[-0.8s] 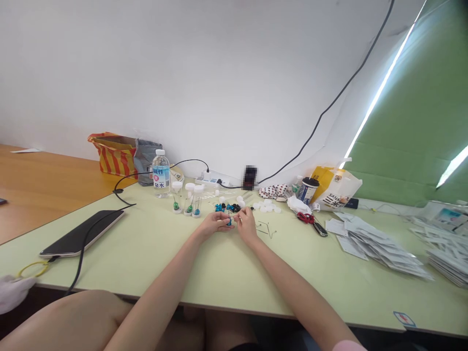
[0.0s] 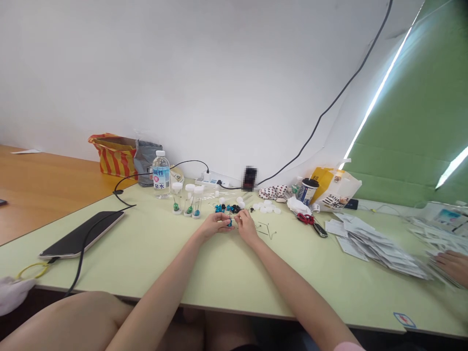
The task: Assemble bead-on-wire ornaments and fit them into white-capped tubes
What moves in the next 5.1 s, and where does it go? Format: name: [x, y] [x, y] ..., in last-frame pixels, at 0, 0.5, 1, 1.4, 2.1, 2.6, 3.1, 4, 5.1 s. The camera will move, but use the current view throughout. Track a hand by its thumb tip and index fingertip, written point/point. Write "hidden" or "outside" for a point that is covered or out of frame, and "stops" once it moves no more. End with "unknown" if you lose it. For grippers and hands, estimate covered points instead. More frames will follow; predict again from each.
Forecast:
blue bead on wire ornament: [230, 223] [230, 224] [230, 223] [230, 222] [229, 222] [228, 222] [223, 214] [225, 218] [227, 217]
right hand: [237, 216]/[236, 221] [235, 219]/[234, 225] [236, 219]/[233, 221] [235, 219]/[233, 222] [235, 221]/[233, 223] [236, 226]/[233, 227] [234, 225]/[232, 227] [263, 214]/[264, 207] [239, 212]/[242, 213]

